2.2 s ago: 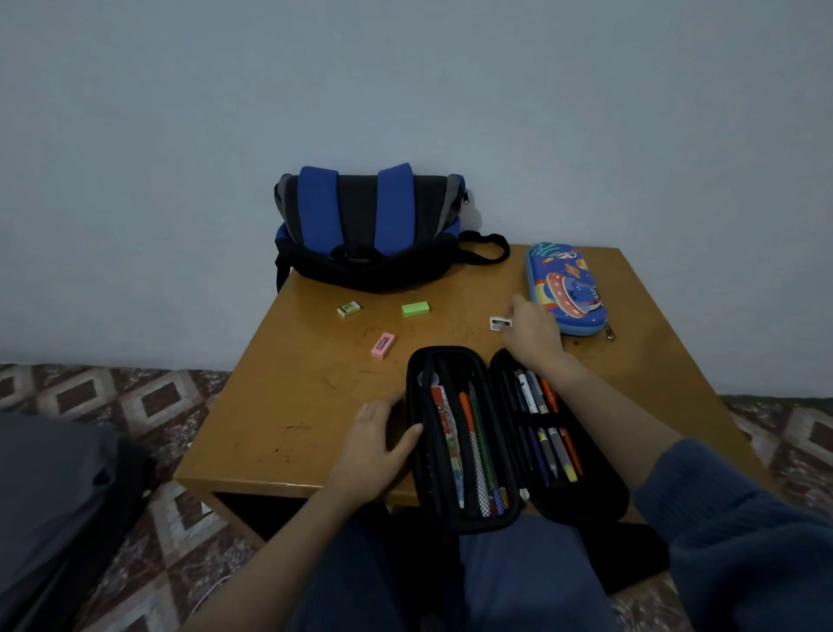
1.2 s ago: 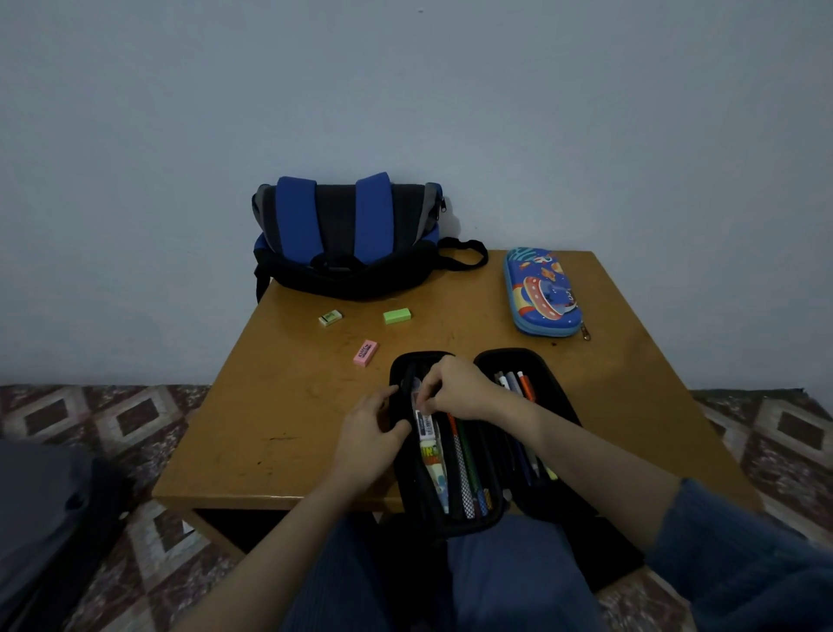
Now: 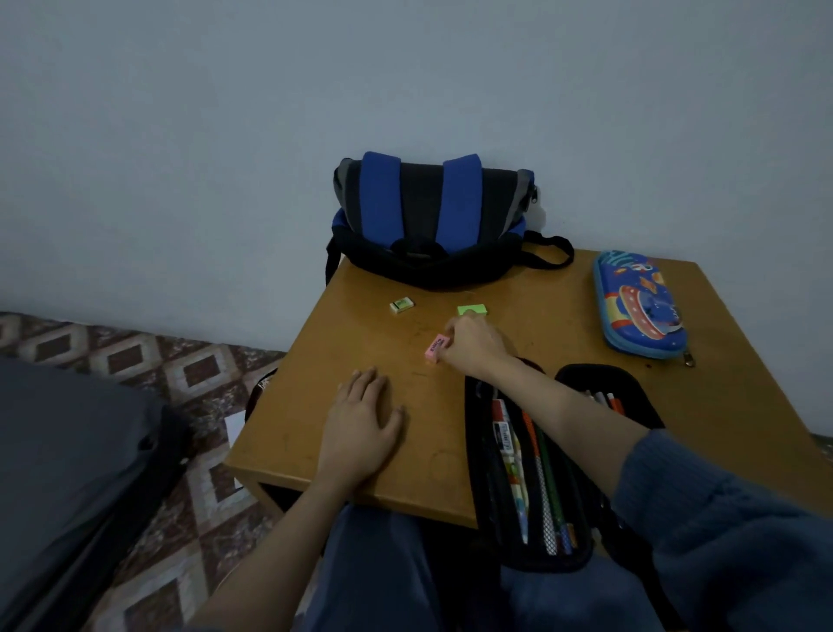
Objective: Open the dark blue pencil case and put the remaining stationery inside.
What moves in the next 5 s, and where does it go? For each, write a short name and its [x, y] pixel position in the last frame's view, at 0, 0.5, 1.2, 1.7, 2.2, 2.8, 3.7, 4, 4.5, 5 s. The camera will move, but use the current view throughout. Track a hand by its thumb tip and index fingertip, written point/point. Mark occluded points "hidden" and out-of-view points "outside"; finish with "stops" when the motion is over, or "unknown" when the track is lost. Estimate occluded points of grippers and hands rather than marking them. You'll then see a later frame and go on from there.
pink eraser: [437, 347] [444, 340] [516, 366] [499, 395] [497, 407] [498, 413] stops
bright green eraser: [471, 309] [471, 309] [471, 309] [471, 309] [471, 309] [471, 309] [471, 309] [470, 314] [493, 309] [516, 370]
left hand: [402, 396]/[384, 364] [403, 397]/[384, 365] [472, 397]/[465, 405] [474, 412]/[475, 421] [476, 414]/[479, 422] [477, 413]/[477, 421] [420, 391]/[406, 357] [420, 390]/[406, 357] [419, 390]/[406, 357] [433, 389]/[431, 382]
right hand: [433, 347]/[446, 335] [435, 345]/[447, 327] [505, 377]/[519, 353] [495, 410]/[493, 376] [492, 399]/[489, 380] [494, 405]/[491, 389] [489, 324]/[483, 294] [483, 319]/[472, 302] [503, 317]/[500, 306] [526, 372]/[522, 363]

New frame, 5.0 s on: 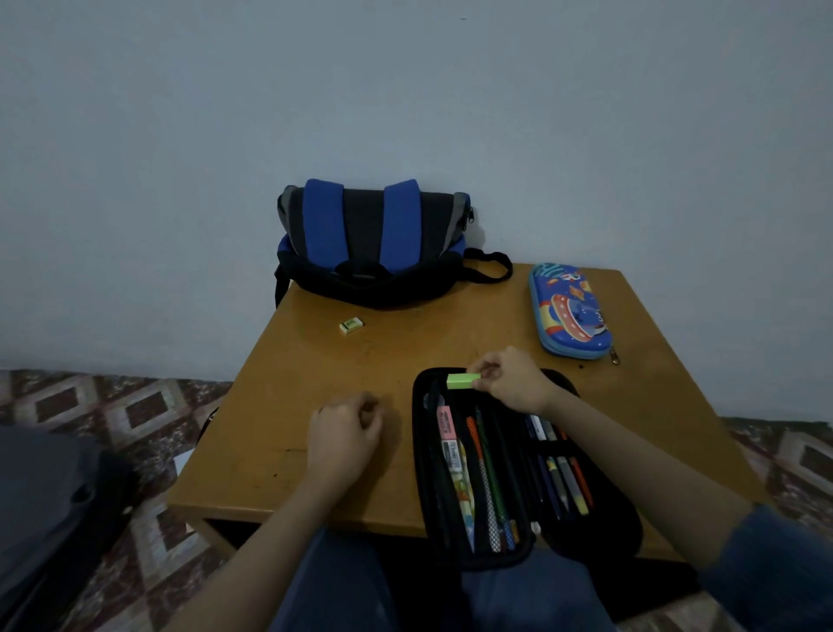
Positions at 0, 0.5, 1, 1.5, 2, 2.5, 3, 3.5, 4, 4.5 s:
bright green eraser: [462, 381] [455, 391] [448, 399] [448, 400] [449, 400] [443, 398] stops
left hand: [383, 406]/[382, 399] [435, 421]/[425, 425] [434, 404]/[430, 418] [410, 423]/[439, 388] [437, 410]/[448, 388] [434, 408]/[441, 390] [435, 407]/[440, 393] [351, 402]/[346, 366] [323, 412]/[311, 377] [323, 410]/[311, 377]
right hand: [471, 381]/[468, 374] [462, 391]/[461, 379] [439, 406]/[452, 386] [448, 428]/[460, 411] [454, 443]/[469, 419] [440, 404]/[461, 405] [453, 397]/[466, 416] [446, 418]/[450, 408] [369, 343]/[365, 327] [364, 341]/[341, 322]

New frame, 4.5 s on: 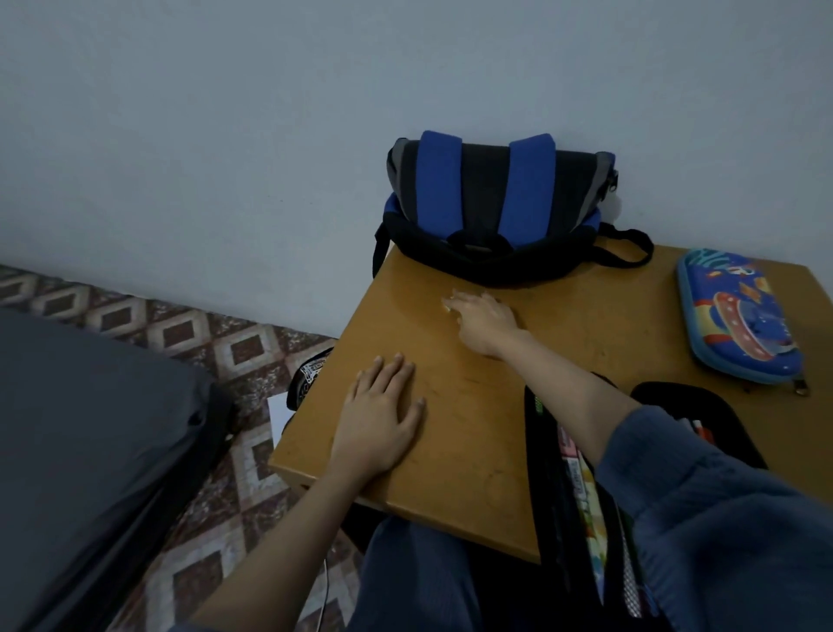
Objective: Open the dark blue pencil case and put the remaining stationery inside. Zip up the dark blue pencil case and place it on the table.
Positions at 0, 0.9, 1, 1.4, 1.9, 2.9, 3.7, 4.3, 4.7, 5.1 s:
pale yellow eraser with green label: [450, 304] [555, 406] [573, 425] [584, 467] [577, 524] [565, 494] hidden hidden hidden hidden
dark blue pencil case: [631, 480] [631, 480] [631, 480] [637, 484] [635, 482] [618, 464] [575, 446] [563, 433] [595, 413] [642, 380]
left hand: [423, 395]/[411, 354] [433, 386]/[414, 386] [458, 387]/[435, 395] [576, 469]/[545, 473] [551, 458]/[548, 473] [569, 467]/[566, 414] [511, 420]/[523, 426] [598, 448]/[556, 414] [626, 406]/[588, 369] [646, 475]/[610, 466]
right hand: [468, 321]/[443, 295] [554, 396]/[552, 397] [572, 413]/[568, 417] [589, 452]/[581, 450] [574, 517]/[571, 506] [730, 486]/[740, 441] [675, 457]/[642, 431] [633, 441]/[612, 430] [674, 416]/[637, 393] [696, 398]/[689, 391]

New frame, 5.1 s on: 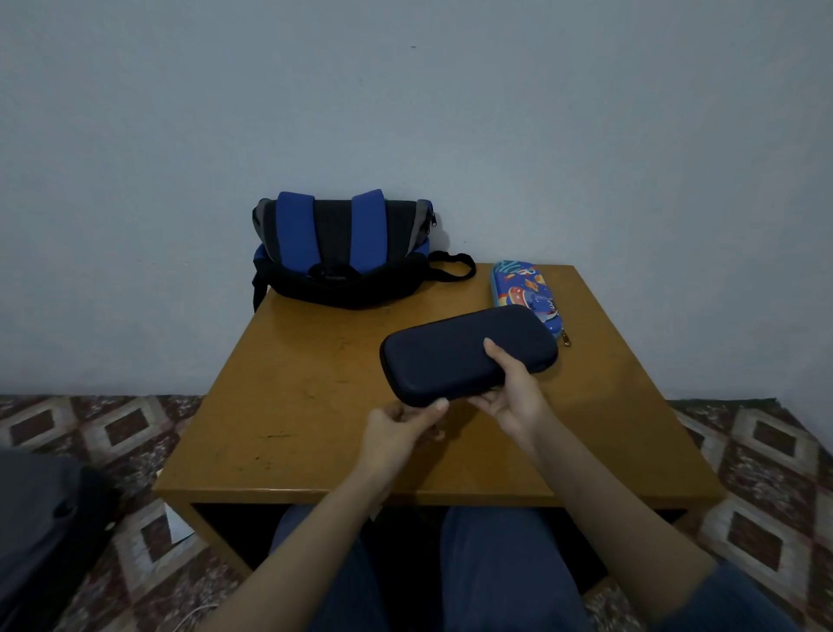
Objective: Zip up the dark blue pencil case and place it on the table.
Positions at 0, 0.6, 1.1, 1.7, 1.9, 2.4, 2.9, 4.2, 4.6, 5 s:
dark blue pencil case: [467, 354] [473, 356] [481, 427] [489, 351] [491, 350] [475, 383] [469, 347] [593, 315] [595, 300] [589, 304]
left hand: [445, 400]/[436, 409] [374, 370]/[377, 376] [392, 343]/[389, 357] [426, 360]/[424, 373] [403, 365]/[397, 375] [388, 352]/[383, 361] [455, 390]/[452, 330] [446, 408]/[418, 365] stops
right hand: [478, 348]/[484, 350] [485, 347]/[496, 347] [473, 373]/[460, 391] [504, 338]/[508, 359] [503, 347]/[520, 355] [505, 373]/[503, 361] [497, 335]/[497, 338] [612, 315]/[623, 325] [617, 301]/[643, 305] [604, 315]/[628, 312]

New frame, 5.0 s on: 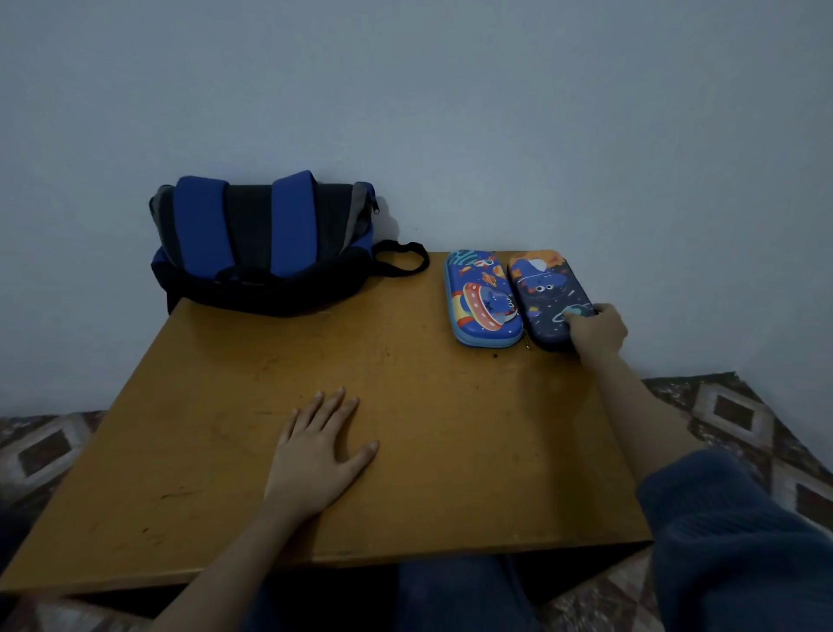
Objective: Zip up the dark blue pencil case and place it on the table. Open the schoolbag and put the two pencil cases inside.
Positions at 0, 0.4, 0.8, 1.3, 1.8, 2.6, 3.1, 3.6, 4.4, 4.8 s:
blue and grey schoolbag: [263, 245] [263, 245] [263, 245] [263, 245] [264, 253] [224, 316] [272, 271] [348, 296] [324, 347] [317, 340]
left hand: [378, 445]/[356, 386] [375, 445]/[357, 386] [331, 405]/[313, 360] [279, 304]/[256, 247] [255, 302]/[249, 303] [130, 303]/[41, 234] [246, 426]/[219, 341] [169, 447]/[214, 420] [372, 420]/[367, 373] [347, 379]/[353, 376]
right hand: [569, 313]/[594, 307] [536, 319]/[553, 298] [381, 391]/[390, 363] [380, 390]/[387, 360] [379, 389]/[389, 361] [263, 259]/[236, 224] [403, 153]/[405, 149] [501, 212]/[509, 208] [490, 320]/[483, 320] [473, 315]/[485, 406]

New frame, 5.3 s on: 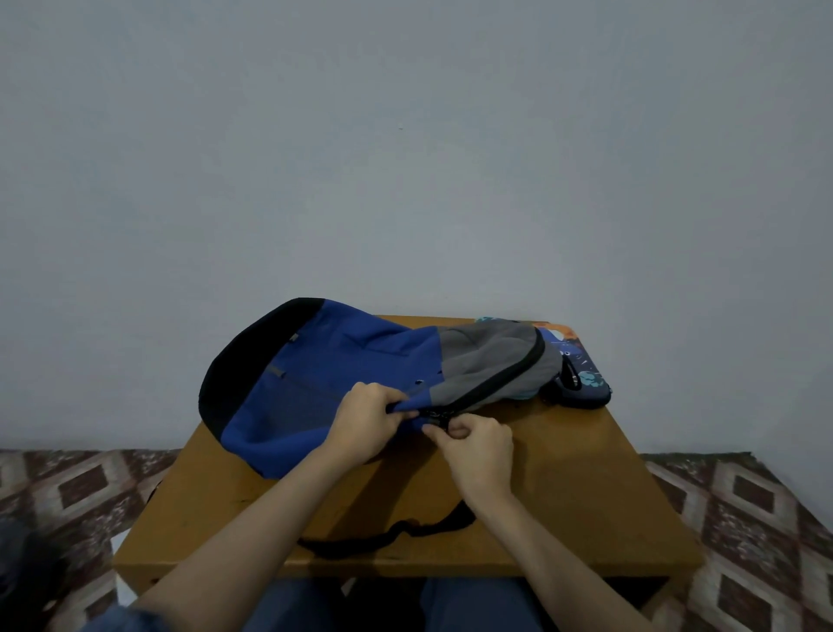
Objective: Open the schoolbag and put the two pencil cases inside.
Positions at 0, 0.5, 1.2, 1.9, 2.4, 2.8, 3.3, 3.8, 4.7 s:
blue and grey schoolbag: [377, 381] [370, 381] [328, 398] [319, 421] [305, 436] [309, 435] [338, 410] [380, 407] [376, 410]
left hand: [412, 405]/[415, 404] [395, 407]/[380, 422] [441, 438]/[427, 425] [445, 402]/[430, 379] [399, 434]/[397, 433] [397, 413]/[397, 411] [478, 342]/[474, 337] [352, 299]/[349, 302] [302, 319]/[303, 322]
right hand: [424, 419]/[432, 438] [486, 376]/[488, 396] [435, 387]/[468, 408] [433, 354]/[455, 377] [425, 342]/[442, 358] [432, 334]/[440, 358] [490, 379]/[493, 404] [563, 401]/[563, 409] [540, 379]/[541, 382]

